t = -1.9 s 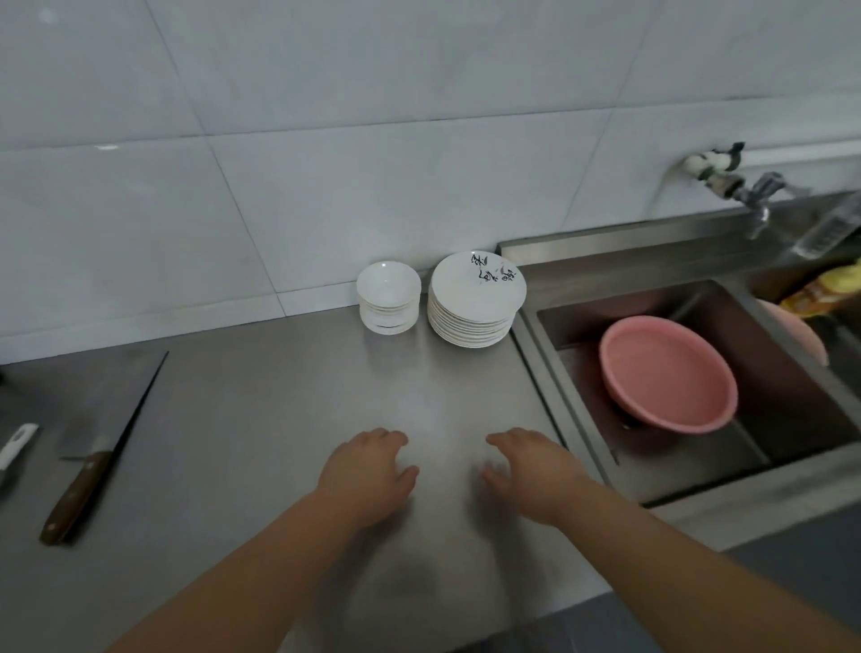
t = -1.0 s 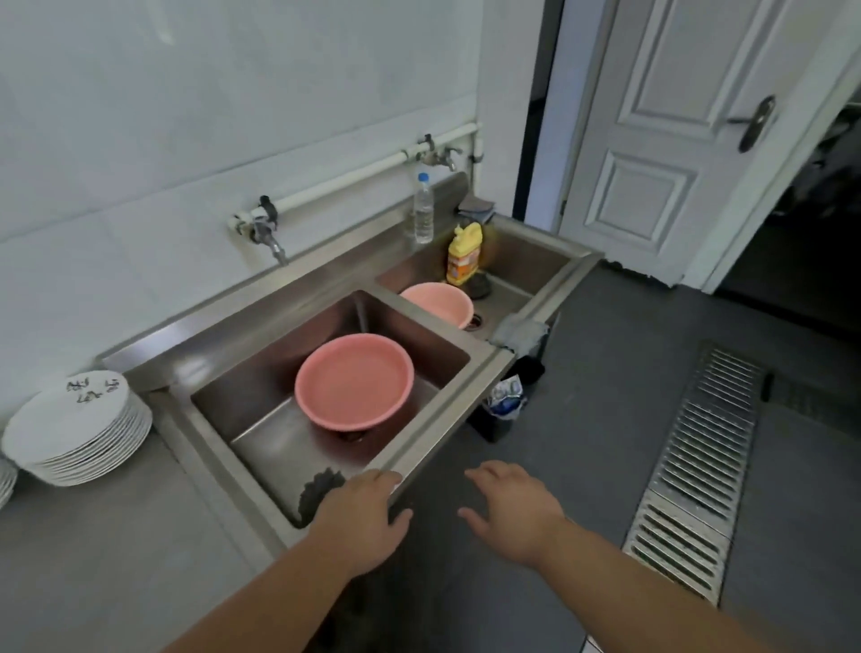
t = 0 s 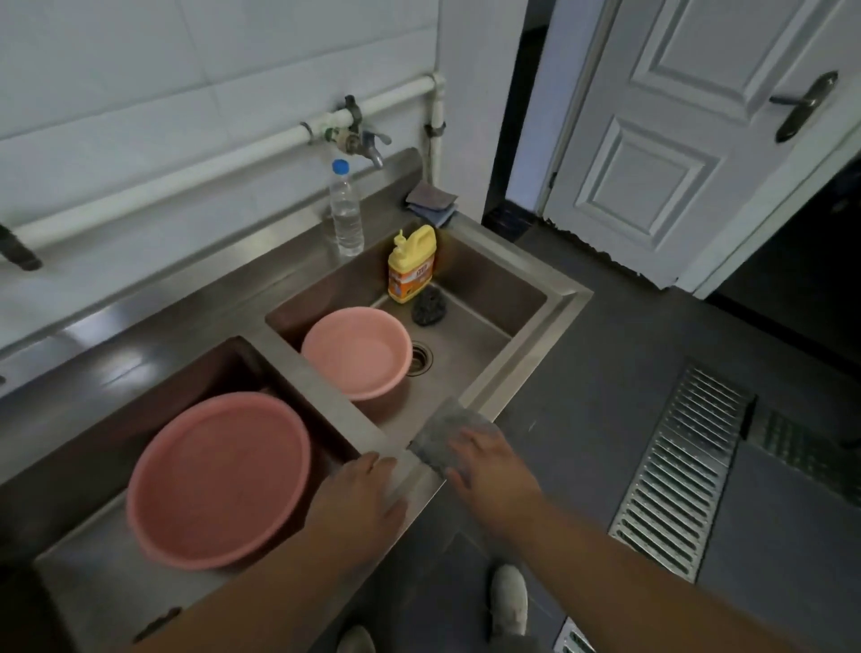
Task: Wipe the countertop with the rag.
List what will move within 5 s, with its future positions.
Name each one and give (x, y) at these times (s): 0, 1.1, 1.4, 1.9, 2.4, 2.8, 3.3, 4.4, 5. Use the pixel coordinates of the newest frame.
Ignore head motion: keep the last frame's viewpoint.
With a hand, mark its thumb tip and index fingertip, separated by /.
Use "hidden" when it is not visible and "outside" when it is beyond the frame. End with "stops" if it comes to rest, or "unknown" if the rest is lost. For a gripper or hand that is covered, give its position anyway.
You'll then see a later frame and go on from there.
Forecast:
gray rag: (449, 434) (376, 590) outside outside hidden hidden hidden hidden hidden
left hand: (404, 497)/(393, 461) outside outside unknown
right hand: (448, 465)/(449, 437) (379, 580)/(385, 572) outside outside unknown

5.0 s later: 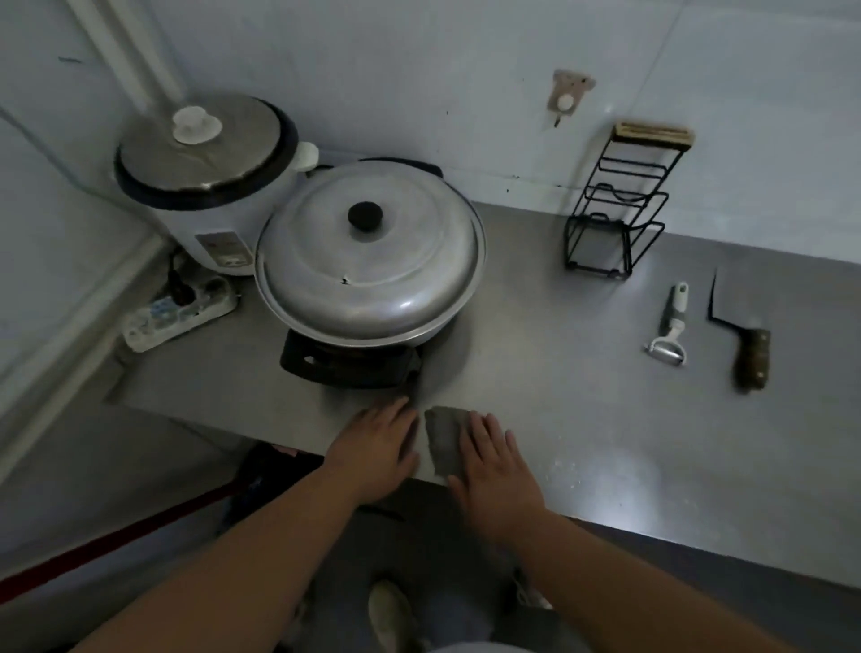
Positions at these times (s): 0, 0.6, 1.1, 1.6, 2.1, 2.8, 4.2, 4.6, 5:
gray rag: (451, 439) (462, 448) (481, 459) (491, 423) (503, 403) (510, 290) (534, 320) (567, 300) (532, 392)
left hand: (418, 453)/(411, 412) (418, 437)/(421, 398) (424, 440)/(421, 399) (451, 409)/(446, 367) (471, 401)/(452, 359) (486, 384)/(458, 345) (485, 385)/(458, 343) (484, 385)/(460, 342) (488, 376)/(464, 343)
right hand: (450, 471)/(465, 424) (425, 501)/(450, 451) (438, 513)/(458, 461) (468, 467)/(469, 422) (490, 448)/(480, 406) (484, 313)/(478, 290) (503, 341)/(507, 312) (535, 305)/(545, 282) (513, 424)/(507, 396)

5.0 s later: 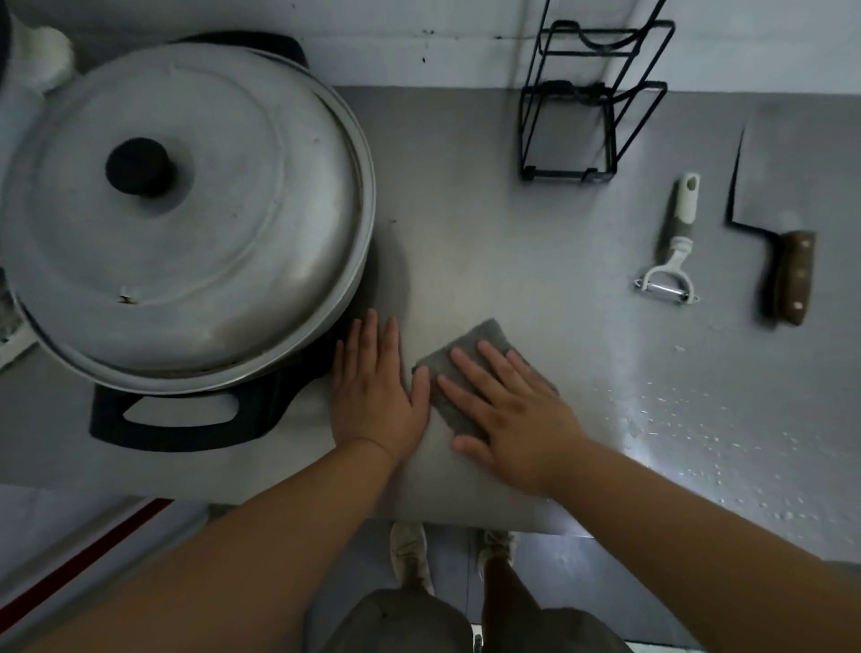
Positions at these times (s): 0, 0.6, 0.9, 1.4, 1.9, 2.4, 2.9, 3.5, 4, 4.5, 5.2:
gray rag: (480, 376) (488, 448) (533, 385) (669, 460) (601, 449) (601, 393) (707, 371) (709, 369) (711, 370) (689, 368) (767, 409)
white vegetable peeler: (678, 242) (678, 242) (678, 242) (678, 242) (678, 242) (678, 242) (678, 242) (693, 214) (530, 284) (409, 304) (415, 326)
left hand: (418, 364)/(383, 318) (436, 386)/(426, 331) (447, 403)/(452, 349) (447, 403)/(453, 350) (454, 399)/(451, 352) (525, 361)/(521, 318) (529, 364)/(520, 317) (718, 267)/(698, 235) (553, 351)/(532, 314) (510, 371)/(468, 314) (834, 313)/(785, 271)
right hand: (453, 433)/(450, 381) (439, 509)/(458, 440) (482, 419)/(515, 361) (607, 472)/(650, 427) (550, 498)/(576, 425) (558, 449)/(564, 381) (644, 391)/(677, 343) (643, 391)/(677, 341) (646, 390)/(678, 343) (632, 400)/(652, 346) (704, 461)/(708, 406)

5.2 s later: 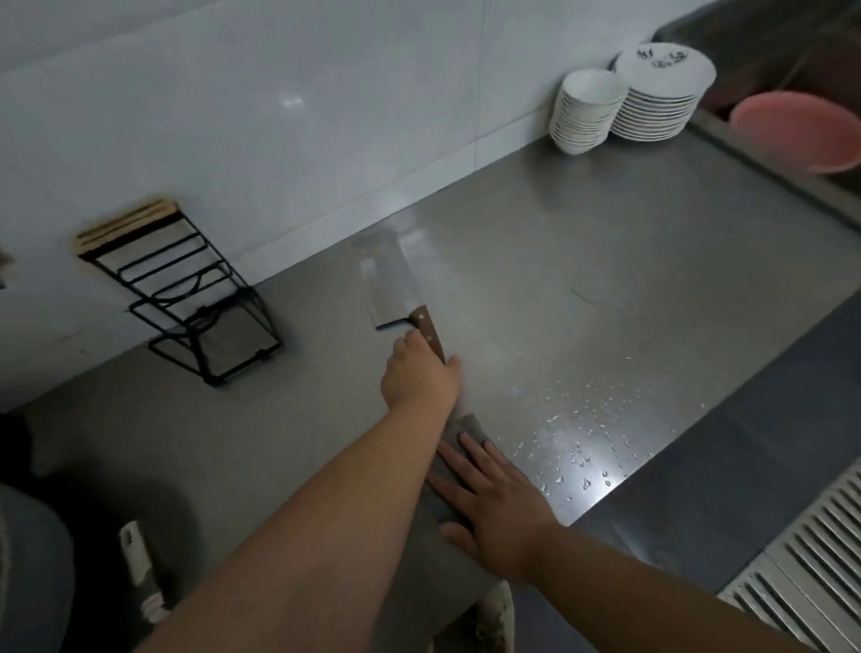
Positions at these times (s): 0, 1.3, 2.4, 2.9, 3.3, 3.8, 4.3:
gray rag: (461, 444) (366, 489) (298, 371) (368, 351) (351, 399) (340, 382) (328, 334)
cleaver with wooden handle: (401, 299) (206, 514) (198, 503) stops
left hand: (455, 354)/(418, 341) (250, 606)/(215, 599) (312, 483)/(265, 454) (314, 485)/(270, 455) (314, 488)/(273, 457) (294, 408)/(268, 386) (304, 385)/(266, 365)
right hand: (439, 521)/(431, 469) (336, 565)/(342, 493) (259, 403)/(271, 368) (335, 376)/(350, 341) (342, 442)/(336, 401) (337, 430)/(319, 394) (307, 375)/(304, 342)

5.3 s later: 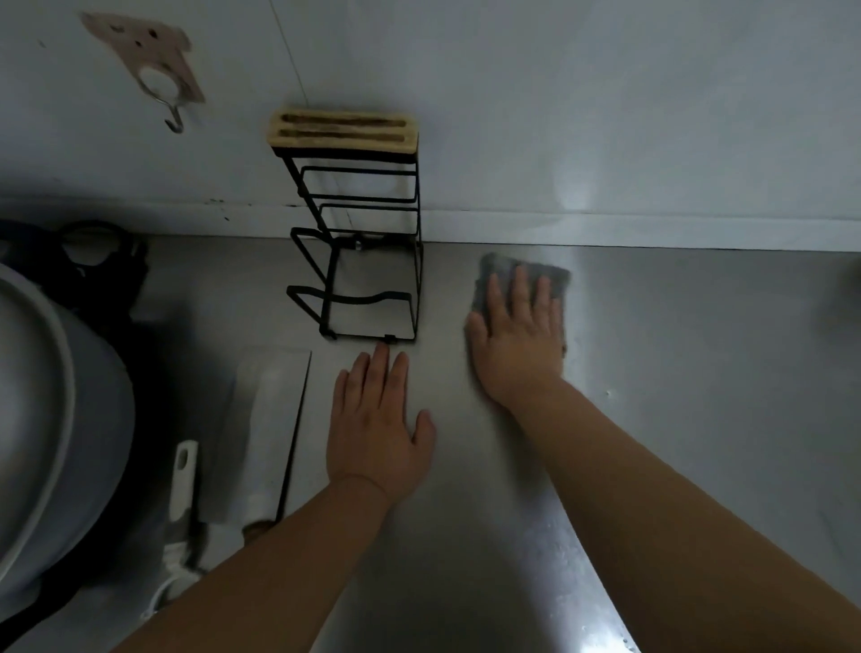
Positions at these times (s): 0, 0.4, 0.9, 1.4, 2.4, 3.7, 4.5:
gray rag: (521, 295) (597, 338) (569, 297) (632, 289) (684, 404) (657, 531) (516, 596)
left hand: (422, 409)/(395, 354) (420, 414)/(401, 368) (509, 364)/(498, 316) (509, 362)/(496, 315) (510, 362)/(499, 321) (429, 514)/(424, 451) (423, 522)/(422, 464)
right hand: (475, 311)/(499, 273) (552, 355)/(574, 316) (534, 323)/(535, 284) (580, 302)/(602, 267) (639, 418)/(659, 374) (591, 525)/(630, 476) (443, 632)/(485, 548)

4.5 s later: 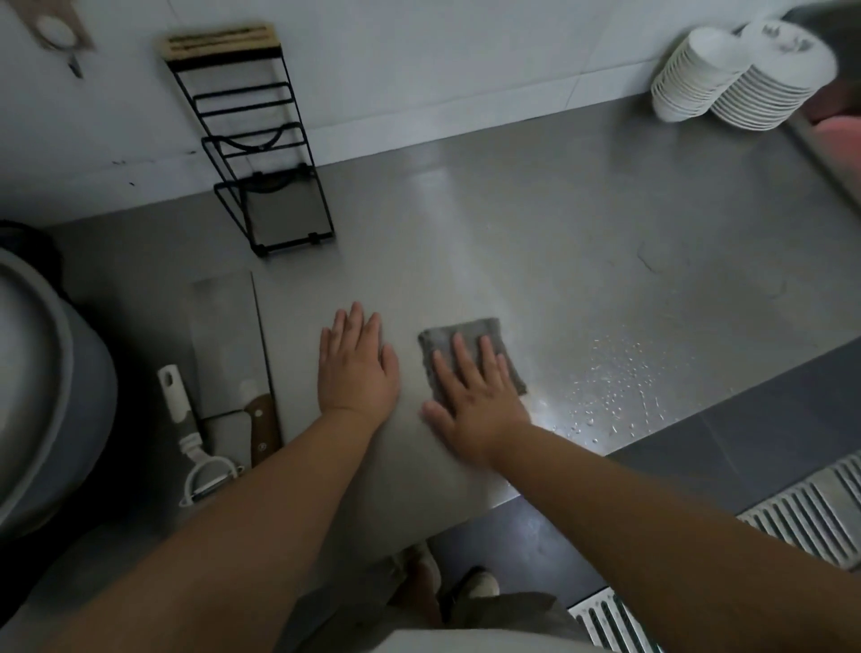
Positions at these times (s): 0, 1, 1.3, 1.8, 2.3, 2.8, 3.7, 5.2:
gray rag: (467, 358) (569, 420) (507, 460) (602, 422) (666, 388) (650, 360) (644, 300) (571, 249)
left hand: (387, 345)/(372, 314) (403, 451)/(379, 401) (404, 451)/(380, 401) (404, 455)/(383, 406) (515, 389)/(504, 341) (517, 393)/(500, 343) (518, 341)/(498, 300) (511, 255)/(487, 224)
right hand: (426, 398)/(437, 346) (540, 462)/(544, 405) (459, 513)/(474, 450) (555, 445)/(574, 402) (625, 399)/(641, 367) (615, 392)/(623, 348) (603, 325)/(612, 287) (566, 288)/(545, 258)

